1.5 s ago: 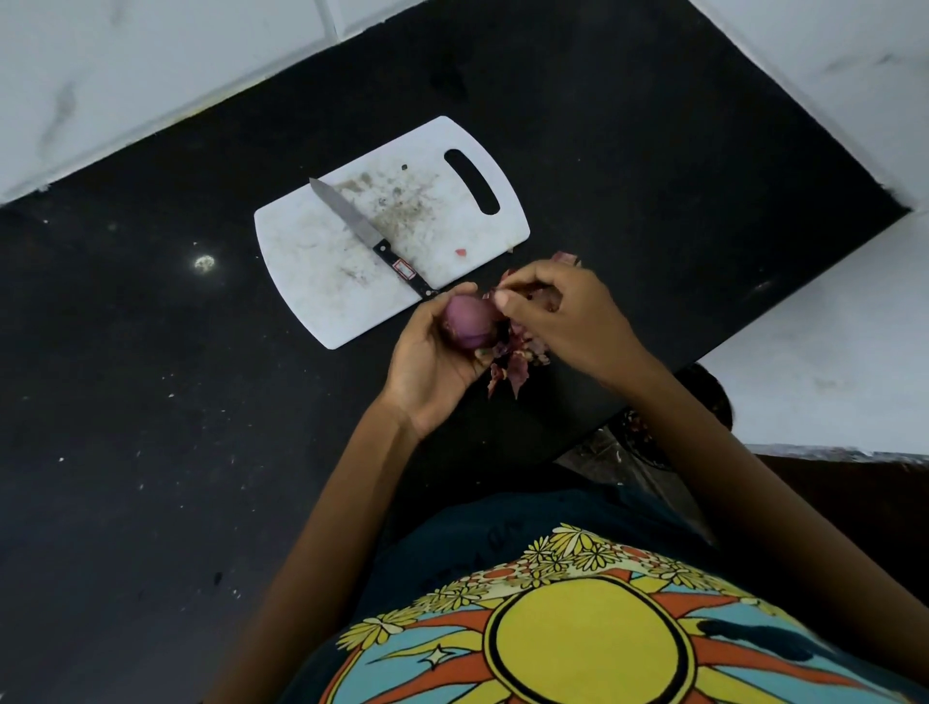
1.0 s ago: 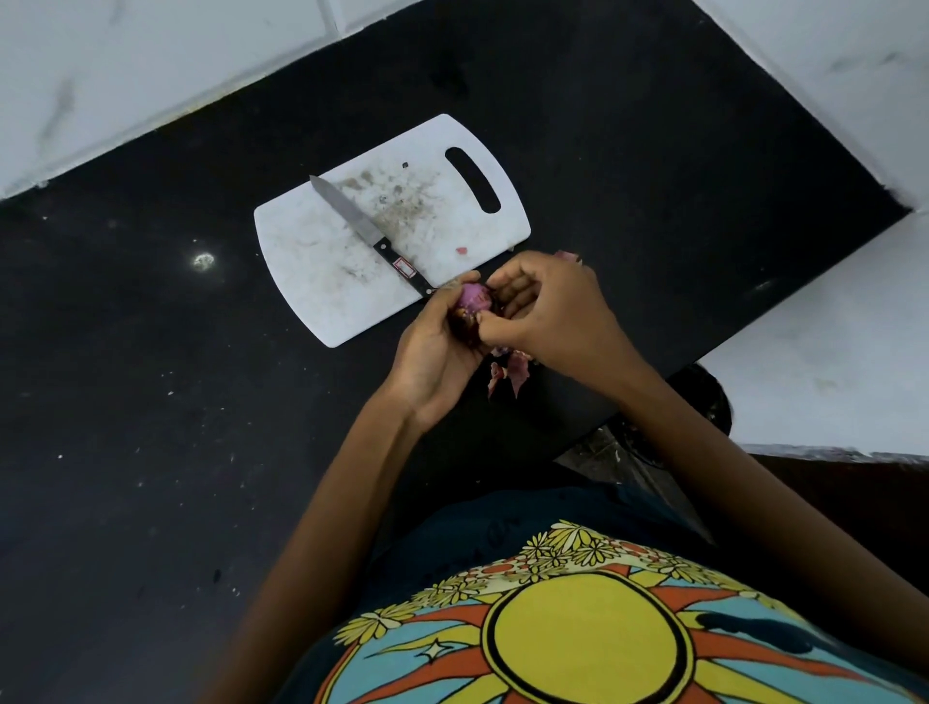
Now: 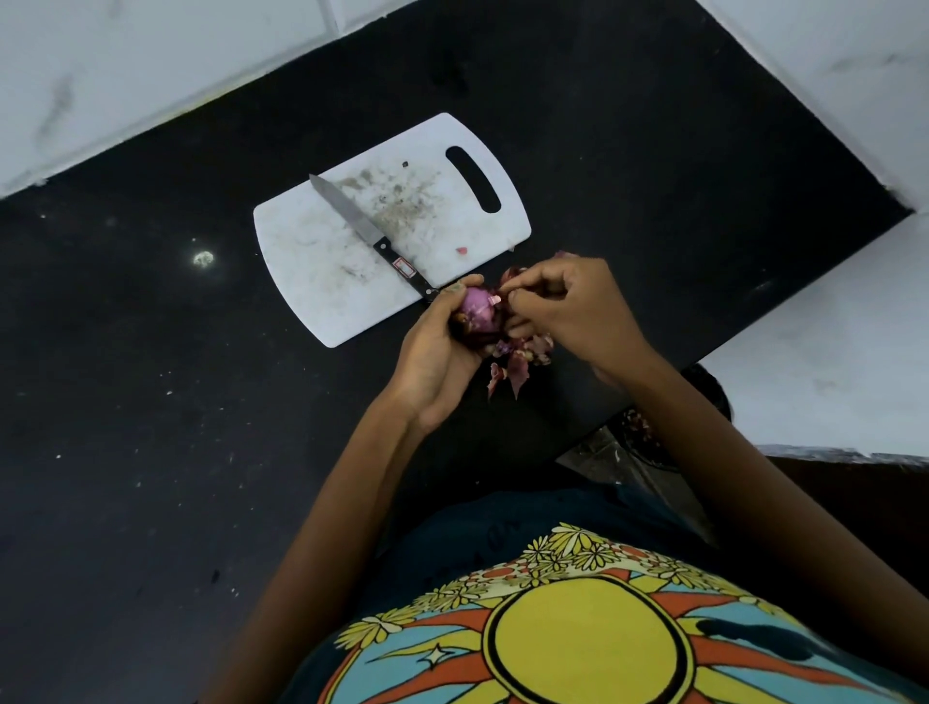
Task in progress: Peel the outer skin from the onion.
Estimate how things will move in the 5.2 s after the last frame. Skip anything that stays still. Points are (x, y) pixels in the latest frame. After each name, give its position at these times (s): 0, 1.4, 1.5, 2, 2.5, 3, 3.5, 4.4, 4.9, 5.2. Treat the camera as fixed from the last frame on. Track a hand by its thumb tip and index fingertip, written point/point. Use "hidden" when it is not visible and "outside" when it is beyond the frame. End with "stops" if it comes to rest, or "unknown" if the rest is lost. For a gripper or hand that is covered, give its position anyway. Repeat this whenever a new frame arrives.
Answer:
red onion: (478, 311) (478, 307) (480, 306) (473, 300) (466, 299) (467, 303) (464, 311) (460, 302) stops
left hand: (464, 287)/(487, 282) (458, 289)/(487, 276) (453, 285)/(485, 276) (460, 270)/(484, 273) (445, 276)/(487, 273) (439, 273)/(490, 288) (436, 268)/(490, 297) (434, 259)/(478, 281) stops
right hand: (512, 294)/(502, 294) (496, 306)/(490, 284) (514, 296)/(499, 278) (502, 288)/(507, 288) (538, 283)/(539, 275) (468, 323)/(474, 276) (488, 299)/(482, 280) (478, 319)/(485, 303) (479, 320)/(484, 300) (478, 322)/(483, 292)

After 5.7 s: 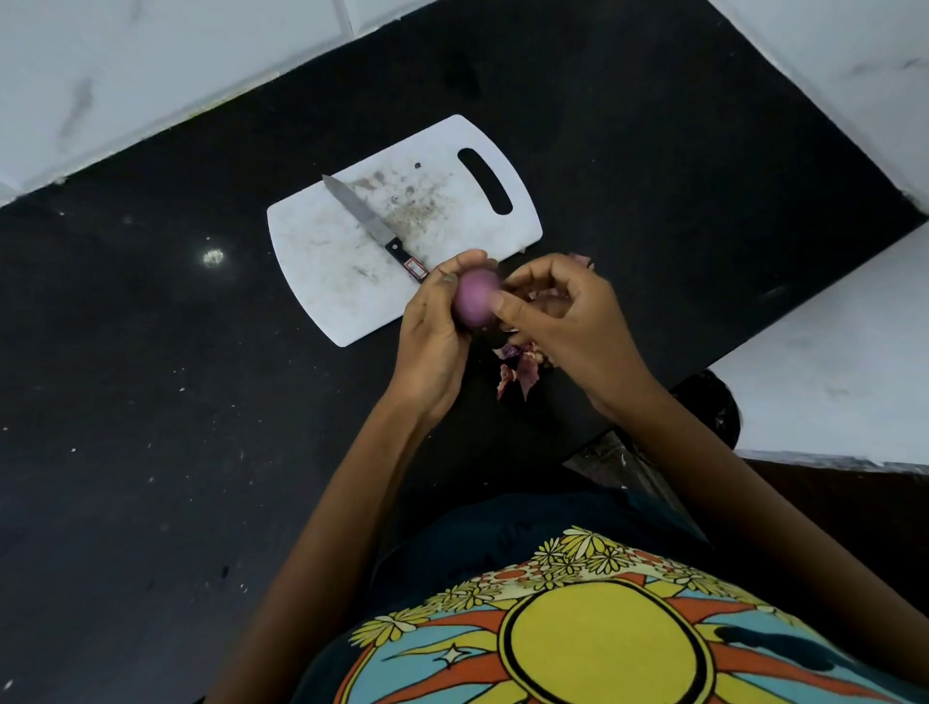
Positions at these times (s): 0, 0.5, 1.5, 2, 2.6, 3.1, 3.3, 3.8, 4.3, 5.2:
red onion: (478, 298) (489, 290) (494, 292) (490, 286) (468, 281) (464, 296) (460, 296) (490, 307) (490, 309) (480, 300)
left hand: (460, 275)/(490, 261) (470, 270)/(503, 253) (487, 269)/(496, 258) (480, 270)/(488, 242) (435, 262)/(484, 255) (441, 263)/(485, 269) (427, 255)/(485, 267) (470, 259)/(510, 295) (474, 267)/(511, 296) (514, 334)/(511, 274)
right hand: (491, 300)/(504, 285) (510, 293)/(515, 283) (493, 298)/(510, 285) (502, 290)/(511, 284) (540, 272)/(551, 273) (519, 278)/(521, 274) (495, 294)/(497, 277) (494, 290)/(512, 288) (498, 322)/(505, 297) (520, 299)/(503, 286)

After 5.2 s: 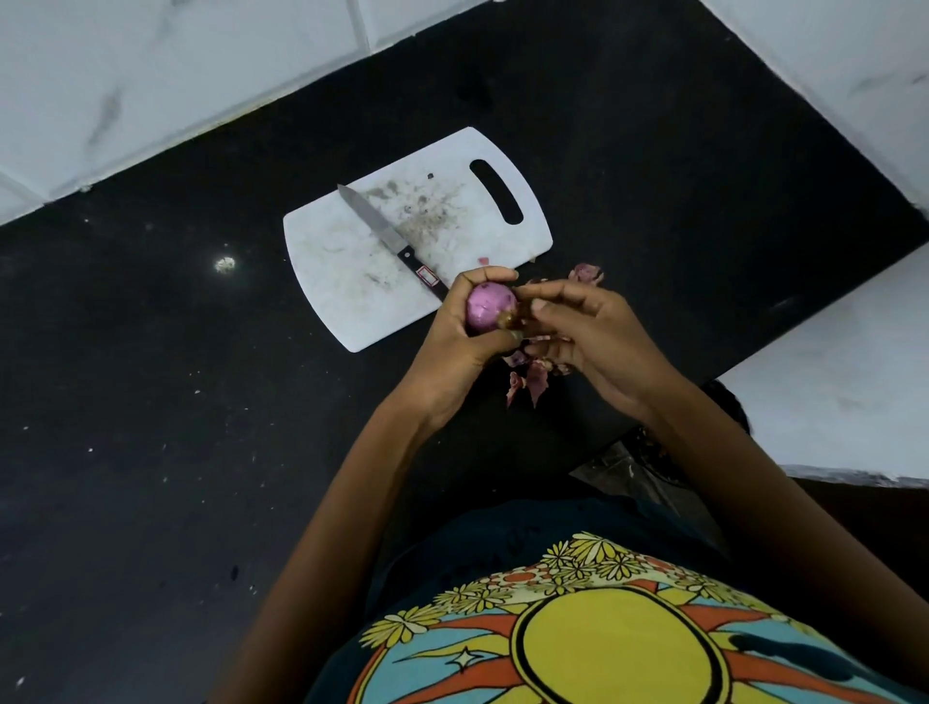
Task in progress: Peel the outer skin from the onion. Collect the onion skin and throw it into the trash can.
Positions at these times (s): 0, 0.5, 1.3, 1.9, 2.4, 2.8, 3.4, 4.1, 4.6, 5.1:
red onion: (492, 308) (512, 305) (516, 306) (518, 321) (506, 313) (488, 239) (490, 218) stops
bunch of onion skins: (530, 370) (530, 370) (530, 370) (530, 370) (530, 370) (530, 370) (530, 370) (531, 363) (553, 307) hidden
left hand: (526, 341)/(523, 283) (489, 299)/(492, 257) (531, 343)/(502, 265) (517, 347)/(511, 297) (516, 327)/(498, 300) (477, 229)/(468, 215) (462, 213)/(447, 196) (480, 316)/(470, 279) (539, 324)/(519, 284) (547, 286)/(537, 259)
right hand: (531, 307)/(515, 294) (514, 331)/(517, 279) (521, 344)/(523, 284) (524, 337)/(521, 291) (512, 318)/(505, 279) (509, 254)/(497, 210) (520, 232)/(511, 191) (499, 309)/(502, 295) (554, 286)/(550, 259) (561, 274)/(541, 263)

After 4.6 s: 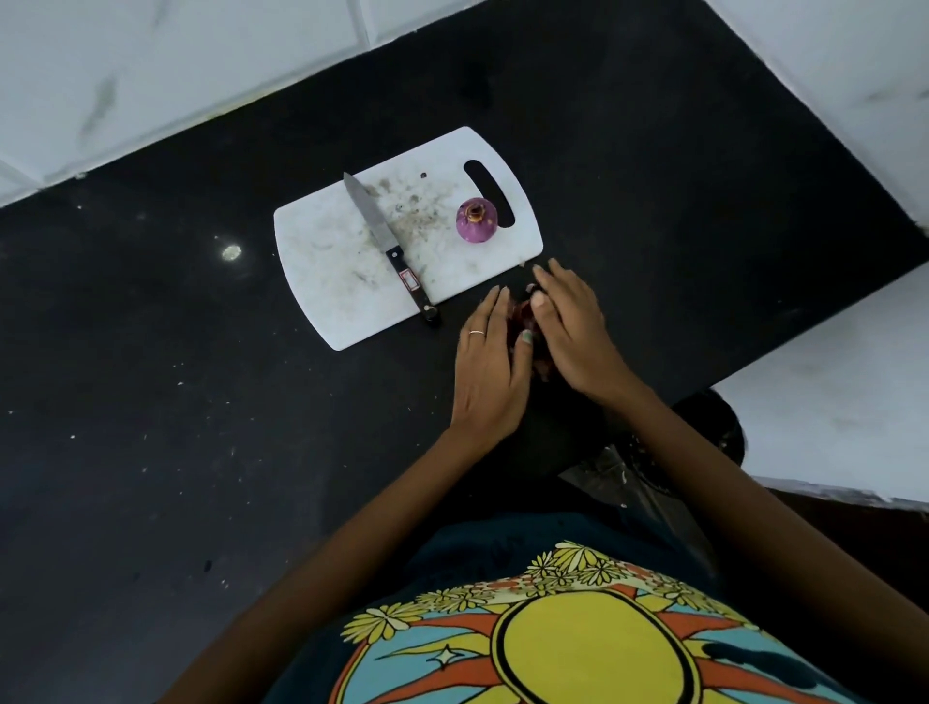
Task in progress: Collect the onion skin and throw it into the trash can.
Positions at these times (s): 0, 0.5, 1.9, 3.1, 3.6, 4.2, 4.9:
bunch of onion skins: (525, 316) hidden (613, 303) (740, 448) (723, 445) hidden hidden
left hand: (522, 331)/(505, 289) (530, 293)/(523, 264) (537, 261)/(593, 231) (706, 405)/(722, 424) (708, 412)/(720, 426) (911, 347)/(922, 320) (506, 319)/(512, 273)
right hand: (539, 293)/(537, 265) (545, 282)/(527, 269) (620, 273)/(609, 240) (750, 445)/(723, 431) (728, 438)/(710, 427) (911, 356)/(926, 324) (536, 307)/(514, 275)

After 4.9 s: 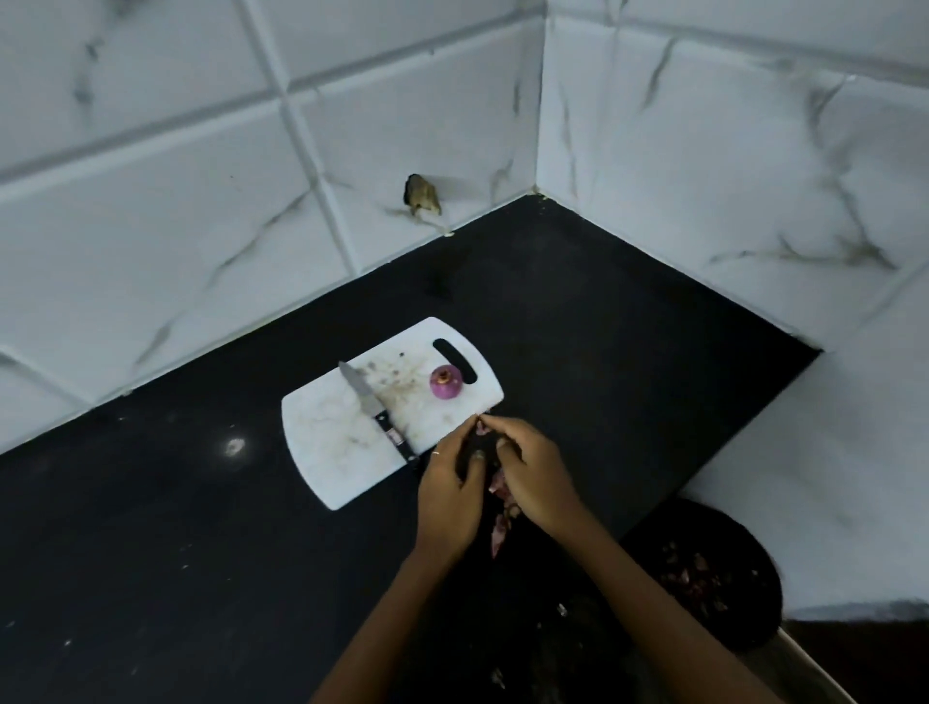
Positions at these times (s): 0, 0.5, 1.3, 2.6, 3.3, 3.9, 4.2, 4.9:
bunch of onion skin scraps: (502, 508) (502, 508) (509, 496) (523, 502) (498, 505) (475, 465) (464, 445) (458, 442)
left hand: (479, 453)/(478, 415) (447, 461)/(452, 437) (446, 455)/(454, 431) (455, 416)/(506, 415) (448, 414)/(509, 419) (479, 431)/(513, 426) (468, 422)/(465, 423) (459, 422)/(456, 421)
right hand: (502, 440)/(480, 416) (463, 435)/(491, 401) (504, 432)/(488, 432) (490, 501)/(541, 447) (505, 520)/(503, 512) (485, 442)/(469, 434) (558, 425)/(549, 406) (479, 529)/(477, 526)

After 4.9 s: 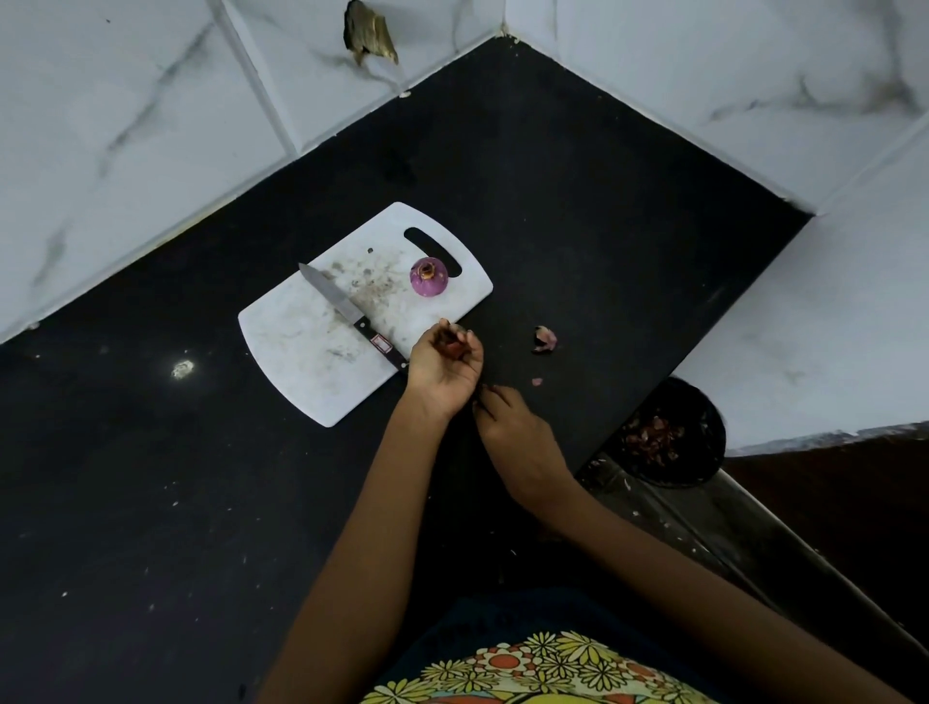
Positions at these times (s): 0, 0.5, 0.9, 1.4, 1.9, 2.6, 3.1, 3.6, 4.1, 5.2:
bunch of onion skin scraps: (451, 344) (469, 348) (475, 346) (453, 337) (456, 341) (465, 351) (461, 345) (460, 341) (518, 345) (728, 415)
left hand: (450, 323)/(450, 323) (466, 330)/(475, 321) (475, 331)/(485, 319) (446, 318)/(457, 306) (445, 323)/(457, 311) (462, 328)/(465, 318) (458, 328)/(462, 316) (453, 325)/(460, 313) (509, 321)/(524, 307) (719, 377)/(733, 397)
right hand: (485, 429)/(481, 426) (499, 334)/(483, 330) (520, 304)/(505, 297) (491, 426)/(487, 393) (515, 369)/(503, 367) (566, 327)/(551, 311) (499, 443)/(496, 434) (506, 416)/(491, 403) (542, 324)/(539, 310) (735, 406)/(731, 398)

